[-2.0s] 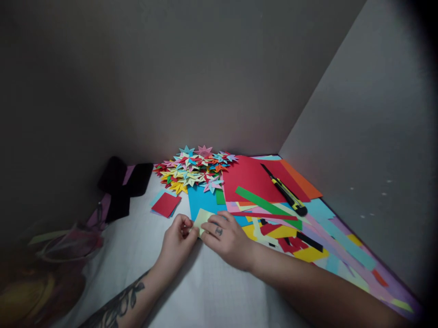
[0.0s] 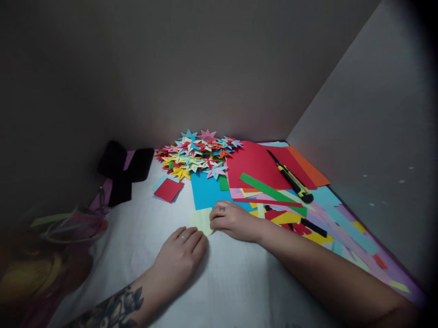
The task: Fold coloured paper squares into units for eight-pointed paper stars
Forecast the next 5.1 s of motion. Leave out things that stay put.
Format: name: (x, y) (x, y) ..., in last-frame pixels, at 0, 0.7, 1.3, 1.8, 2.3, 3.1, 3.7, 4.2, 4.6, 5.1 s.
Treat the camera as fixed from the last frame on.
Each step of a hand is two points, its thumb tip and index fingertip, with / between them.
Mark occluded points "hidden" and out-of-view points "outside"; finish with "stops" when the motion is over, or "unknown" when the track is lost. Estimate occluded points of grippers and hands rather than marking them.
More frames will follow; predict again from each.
left hand: (200, 248)/(207, 242) (192, 249)/(203, 242) (195, 248)/(203, 247) (196, 248)/(205, 241) (197, 250)/(204, 240) (189, 244)/(198, 235) (191, 230)/(195, 230) (192, 223)/(192, 228) stops
right hand: (213, 226)/(212, 232) (211, 227)/(210, 231) (210, 221)/(209, 226) (209, 221)/(209, 226) (207, 227)/(210, 220) (213, 233)/(200, 232) (212, 232)/(199, 232) stops

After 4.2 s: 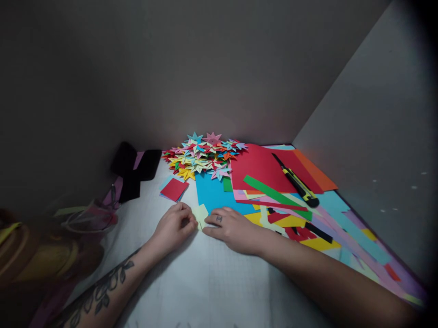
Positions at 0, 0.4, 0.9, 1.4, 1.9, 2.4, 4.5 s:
large blue paper sheet: (215, 194) (215, 194) (215, 194) (215, 194) (215, 194) (214, 194) outside
left hand: (195, 220)/(195, 226) (194, 221)/(195, 225) (194, 219)/(194, 224) (186, 218)/(191, 214) (198, 232)/(207, 224) (187, 223)/(194, 213) (191, 224)/(198, 216)
right hand: (214, 233)/(203, 233) (217, 231)/(200, 231) (216, 233)/(200, 232) (195, 246)/(190, 227) (217, 241)/(218, 232) (218, 220)/(217, 220) (387, 152)/(371, 123)

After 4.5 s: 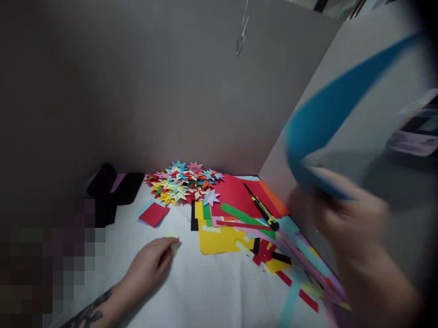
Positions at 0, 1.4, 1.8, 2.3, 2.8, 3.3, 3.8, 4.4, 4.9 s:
small pale green paper square: (174, 244) (182, 239) (177, 240) (176, 240) (178, 238) (179, 238) (183, 244) (181, 239) (178, 241)
large blue paper sheet: (327, 114) (245, 196) stops
left hand: (170, 252)/(179, 243) (172, 243)/(178, 238) (175, 259)/(181, 254) (165, 268)/(179, 255) (170, 256)/(176, 244) (174, 252)/(180, 249) (178, 239)/(171, 239) (181, 245)/(169, 245) (172, 250)/(169, 251)
right hand: (303, 190)/(292, 172) (191, 269)/(182, 249) (190, 271)/(182, 250) (191, 269)/(184, 249) (190, 270)/(183, 245) (193, 260)/(180, 252) (191, 261)/(183, 248) (193, 251)/(184, 249) (186, 244)/(187, 245)

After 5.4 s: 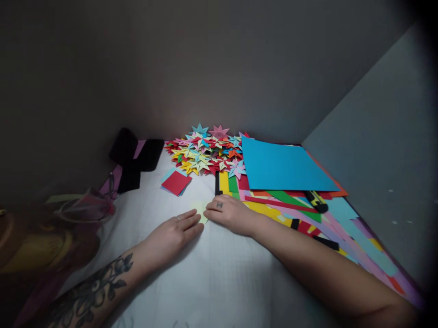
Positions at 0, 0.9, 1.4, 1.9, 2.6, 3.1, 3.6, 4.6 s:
left hand: (189, 234)/(203, 227) (195, 233)/(205, 227) (197, 231)/(206, 226) (195, 232)/(205, 229) (197, 238)/(204, 234) (198, 246)/(201, 245) (185, 225)/(193, 220) (200, 214)/(198, 216)
right hand: (210, 216)/(205, 215) (203, 206)/(204, 209) (203, 205)/(203, 208) (202, 205)/(203, 206) (210, 195)/(210, 187) (213, 222)/(204, 220) (217, 226)/(204, 218) (216, 232)/(203, 232)

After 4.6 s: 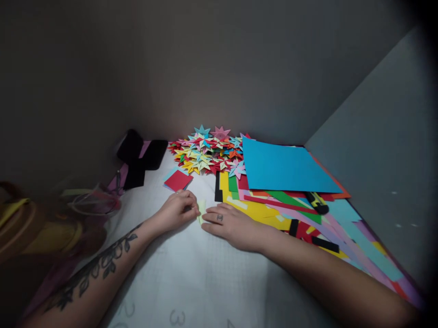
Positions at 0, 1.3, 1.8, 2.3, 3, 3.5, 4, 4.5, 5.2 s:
small pale green paper square: (201, 210) (202, 210) (199, 210) (201, 209) (205, 207) (205, 215) (205, 228) (207, 218) (203, 216)
left hand: (200, 211)/(198, 213) (200, 208)/(197, 210) (193, 199)/(193, 194) (195, 203)/(198, 201) (201, 211)/(199, 215) (204, 216)/(205, 218) (197, 226)/(205, 225) (203, 217)/(201, 219) (210, 221)/(207, 215)
right hand: (214, 229)/(202, 229) (213, 229)/(198, 228) (219, 233)/(204, 239) (219, 234)/(206, 236) (214, 216)/(215, 220) (215, 216)/(215, 220) (217, 226)/(212, 225) (216, 220)/(214, 223) (216, 216)/(217, 211)

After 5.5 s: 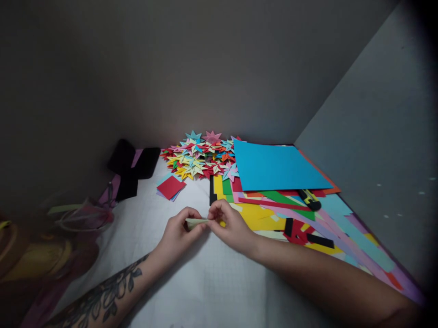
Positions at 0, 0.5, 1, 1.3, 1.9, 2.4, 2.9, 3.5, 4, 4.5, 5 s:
small pale green paper square: (196, 222) (195, 221) (198, 217) (197, 217) (199, 221) (211, 211) (211, 218) stops
left hand: (205, 225)/(200, 222) (203, 223)/(197, 220) (201, 220)/(195, 212) (202, 221)/(196, 211) (202, 225)/(199, 216) (201, 224)/(195, 206) (201, 223)/(200, 221) (196, 229)/(207, 224) (200, 222)/(198, 227) (201, 223)/(202, 224) (203, 221)/(199, 227)
right hand: (211, 222)/(211, 215) (211, 220)/(212, 209) (216, 217)/(213, 215) (211, 220)/(206, 220) (211, 220)/(209, 222) (209, 216)/(214, 213) (208, 224)/(210, 222) (209, 223)/(211, 221) (206, 224)/(210, 223) stops

